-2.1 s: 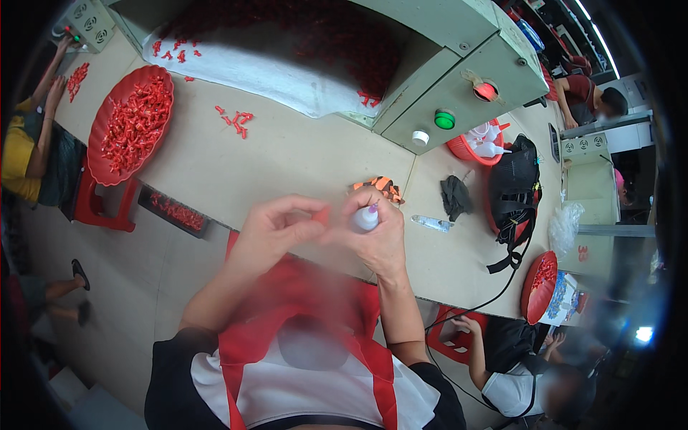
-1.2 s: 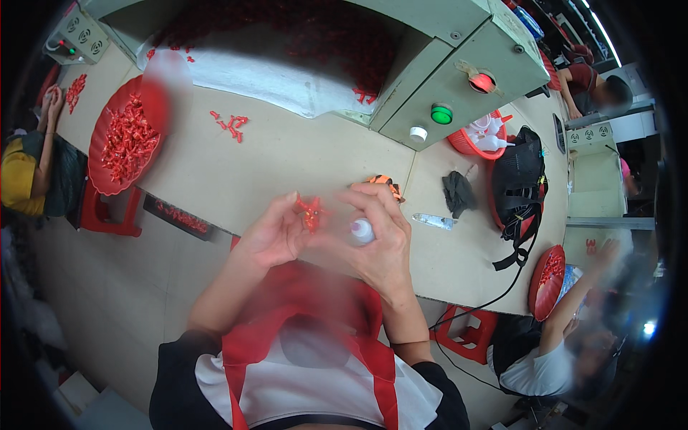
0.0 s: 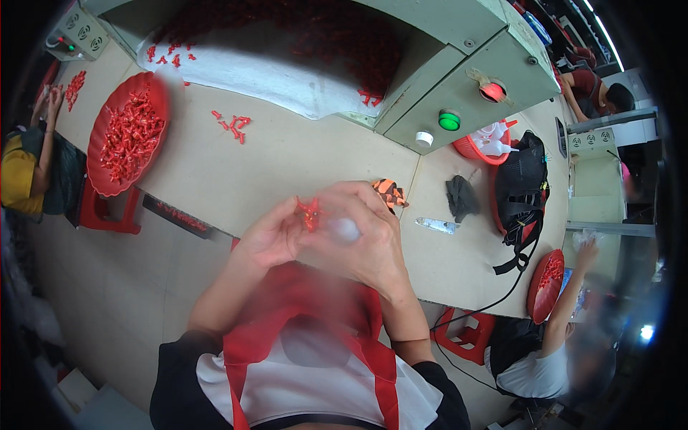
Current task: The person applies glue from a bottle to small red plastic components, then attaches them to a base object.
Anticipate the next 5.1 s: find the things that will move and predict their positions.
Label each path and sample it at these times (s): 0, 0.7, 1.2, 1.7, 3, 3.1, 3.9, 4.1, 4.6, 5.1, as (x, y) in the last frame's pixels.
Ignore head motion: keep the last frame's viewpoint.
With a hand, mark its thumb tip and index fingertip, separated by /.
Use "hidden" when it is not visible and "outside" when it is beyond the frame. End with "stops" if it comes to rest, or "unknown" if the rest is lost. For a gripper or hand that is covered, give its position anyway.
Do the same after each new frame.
white glue bottle with purple nozzle: (345, 230) (355, 228) (355, 231) (377, 219) (426, 215) (426, 218) (405, 224) (393, 239) (377, 239) (416, 281)
red plastic toy figure: (310, 213) (311, 211) (304, 208) (299, 207) (194, 144) (176, 138) hidden hidden hidden hidden
red plastic toy figure: hidden hidden hidden hidden hidden hidden hidden hidden (256, 36) (354, 210)
left hand: (285, 192)/(317, 199) (283, 190)/(318, 196) (273, 188)/(311, 195) (275, 192)/(303, 195) (206, 154)/(195, 138) (187, 144)/(174, 129) (166, 86)/(159, 70) (279, 33)/(289, 19) (262, 41)/(262, 28) (346, 218)/(355, 193)
right hand: (310, 236)/(326, 197) (314, 237)/(330, 198) (315, 238)/(331, 199) (340, 221)/(358, 195) (406, 205)/(417, 190) (409, 206)/(421, 191) (388, 217)/(396, 203) (377, 230)/(386, 215) (378, 244)/(381, 213) (400, 277)/(426, 255)

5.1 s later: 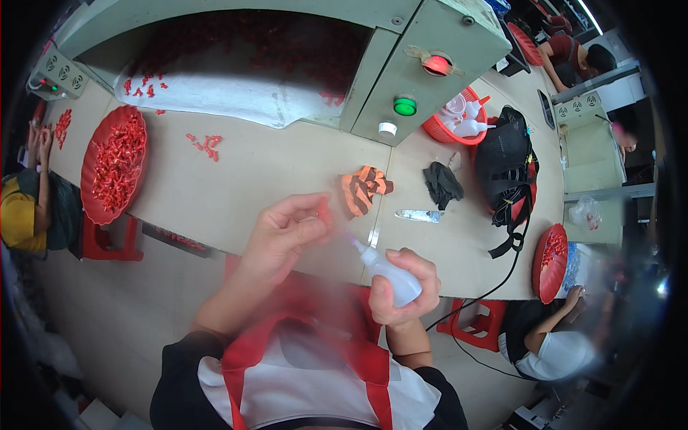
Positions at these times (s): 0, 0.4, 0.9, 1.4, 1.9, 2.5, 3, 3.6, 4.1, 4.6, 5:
white glue bottle with purple nozzle: (391, 277) (379, 283) (377, 283) (379, 279) (380, 276) (321, 180) (316, 63) (308, 141) (372, 216) (361, 246) (342, 269)
red plastic toy figure: (324, 213) (317, 217) (316, 216) (318, 215) (316, 215) (261, 194) (224, 207) (247, 203) (299, 217) (313, 217) (307, 218)
left hand: (316, 222)/(324, 196) (311, 228)/(318, 202) (309, 227)/(315, 200) (311, 226)/(319, 200) (309, 226)/(316, 197) (250, 197)/(263, 178) (213, 209)/(224, 190) (231, 206)/(241, 183) (285, 219)/(299, 198) (306, 228)/(309, 203) (300, 230)/(304, 208)
right hand: (374, 274)/(398, 250) (361, 274)/(379, 256) (355, 276)/(368, 257) (364, 269)/(376, 251) (357, 268)/(372, 251) (313, 190)/(317, 173) (312, 64)/(325, 60) (283, 136)/(274, 130) (333, 222)/(328, 209) (324, 234)/(333, 224) (327, 240)/(325, 230)

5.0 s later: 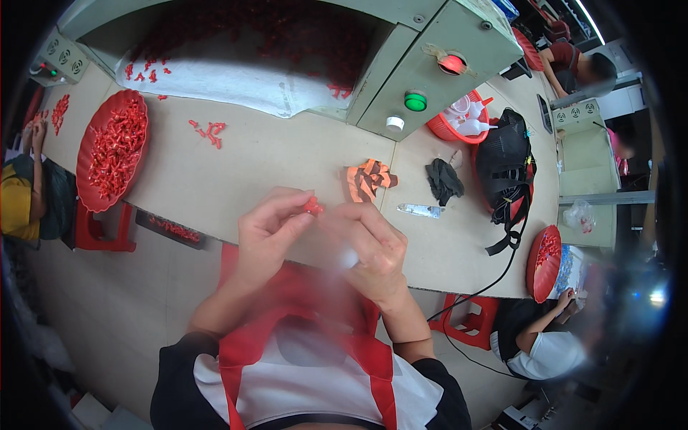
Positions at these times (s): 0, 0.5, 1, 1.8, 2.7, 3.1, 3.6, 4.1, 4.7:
white glue bottle with purple nozzle: (347, 258) (359, 259) (375, 243) (372, 216) (371, 211) (378, 207) (352, 262) (350, 259) (354, 254)
red plastic toy figure: (312, 205) (315, 214) (314, 227) (311, 225) (310, 229) (289, 191) stops
small red plastic limb piece: (320, 211) (320, 217) (321, 228) (321, 223) hidden hidden hidden hidden hidden
left hand: (304, 218)/(309, 196) (306, 224)/(314, 204) (303, 227)/(313, 209) (303, 223)/(311, 212) (288, 222)/(318, 217) (289, 202)/(292, 184) (287, 208)/(281, 182) stops
right hand: (332, 229)/(332, 218) (336, 235)/(337, 225) (338, 236)/(341, 229) (337, 227)/(337, 219) (331, 236)/(340, 223) (359, 215)/(370, 177) (337, 253)/(344, 227) (329, 249)/(334, 228) (342, 247)/(344, 224)

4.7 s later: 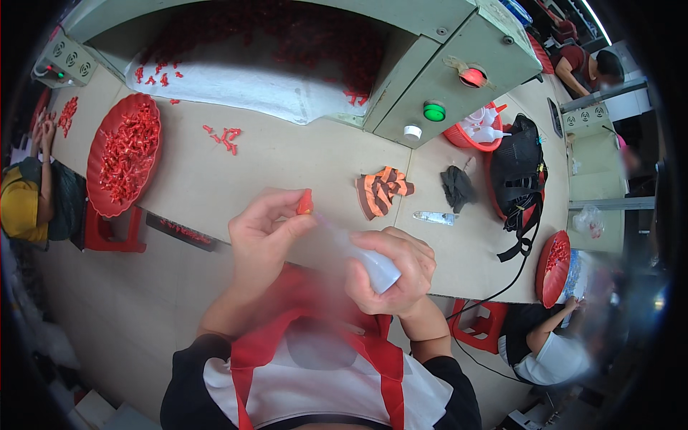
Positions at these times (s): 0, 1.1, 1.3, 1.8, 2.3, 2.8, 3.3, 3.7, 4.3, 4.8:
white glue bottle with purple nozzle: (372, 266) (275, 127) (317, 189) (354, 226) (363, 209) (358, 205) (344, 204) (389, 199) (353, 233) (407, 190)
orange and brown striped cloth: (383, 190) (383, 190) (383, 190) (383, 190) (383, 190) (383, 190) (383, 190) (380, 185) (311, 222) (376, 177)
red plastic toy figure: (305, 203) (226, 197) (255, 195) (299, 211) (305, 213) (303, 213) (307, 239) (307, 224) (312, 232) (316, 238)
small red plastic limb piece: hidden (250, 135) (269, 196) (310, 216) (315, 217) (312, 217) hidden hidden hidden hidden
left hand: (308, 218)/(304, 194) (231, 209)/(224, 191) (261, 209)/(252, 188) (301, 221)/(293, 198) (308, 223)/(303, 199) (307, 226)/(304, 198) (288, 220)/(312, 217) (282, 204)/(313, 213) (309, 244)/(329, 219) (292, 213)/(326, 227)
right hand: (360, 258)/(364, 236) (260, 140)/(265, 135) (283, 193)/(278, 190) (320, 225)/(326, 216) (330, 219)/(331, 203) (321, 223)/(327, 200) (312, 223)/(322, 197) (381, 196)/(390, 191) (333, 249)/(329, 234) (379, 188)/(381, 181)

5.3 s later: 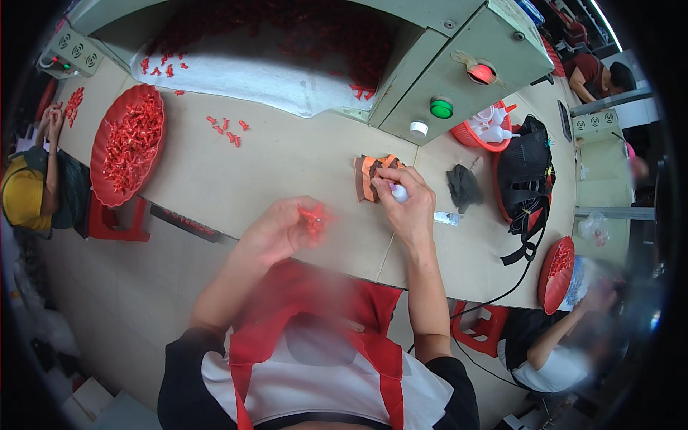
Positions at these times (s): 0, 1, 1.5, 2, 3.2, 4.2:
white glue bottle with purple nozzle: (399, 192) (391, 196) (387, 197) (386, 197) (373, 198) (357, 203)
red plastic toy figure: (314, 220) (312, 203) (312, 216) (310, 216) (308, 213) (326, 221)
left hand: (298, 211)/(322, 208) (324, 219)/(313, 194) (284, 199)/(322, 205) (282, 198)/(319, 204) (282, 191)/(314, 200) (330, 204)/(334, 208)
right hand: (379, 184)/(385, 174) (373, 188)/(377, 181) (372, 189)/(378, 180) (373, 190)/(377, 181) (368, 197)/(372, 188) (347, 225)/(342, 216)

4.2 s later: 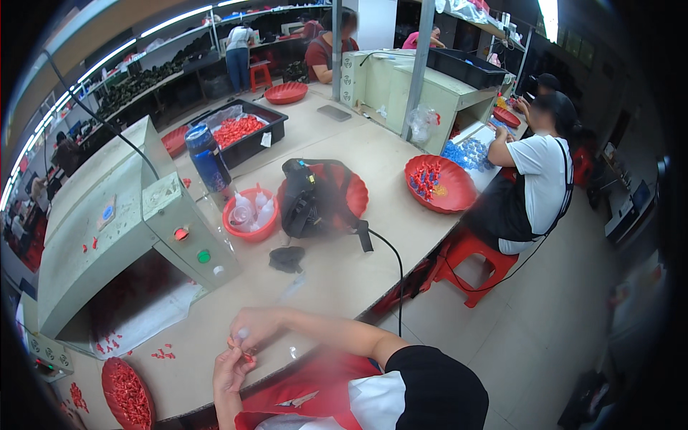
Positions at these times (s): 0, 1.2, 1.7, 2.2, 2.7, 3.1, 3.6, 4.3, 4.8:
white glue bottle with purple nozzle: (242, 334) (245, 301) (254, 305) (254, 310) (284, 291) (232, 350) (222, 357) (231, 346) (244, 340)
orange and brown striped cloth: hidden (237, 319) (230, 322) (228, 317) (244, 298) stops
red plastic toy figure: (247, 358) (154, 401) (139, 393) (143, 401) (137, 403) (194, 366) (206, 362) (180, 361) hidden
left hand: (236, 348)/(246, 348) (163, 395)/(146, 398) (150, 391)/(132, 392) (149, 398)/(138, 401) (140, 397)/(131, 401) (171, 372)/(193, 356) (189, 360)/(215, 348) (180, 366)/(174, 360) (138, 329)/(126, 326)
right hand: (249, 349)/(245, 348) (237, 308)/(237, 302) (243, 307)/(241, 303) (250, 313)/(246, 305) (275, 295)/(273, 286) (226, 366)/(204, 344) (220, 373)/(193, 350) (227, 362)/(204, 340) (236, 352)/(222, 337)

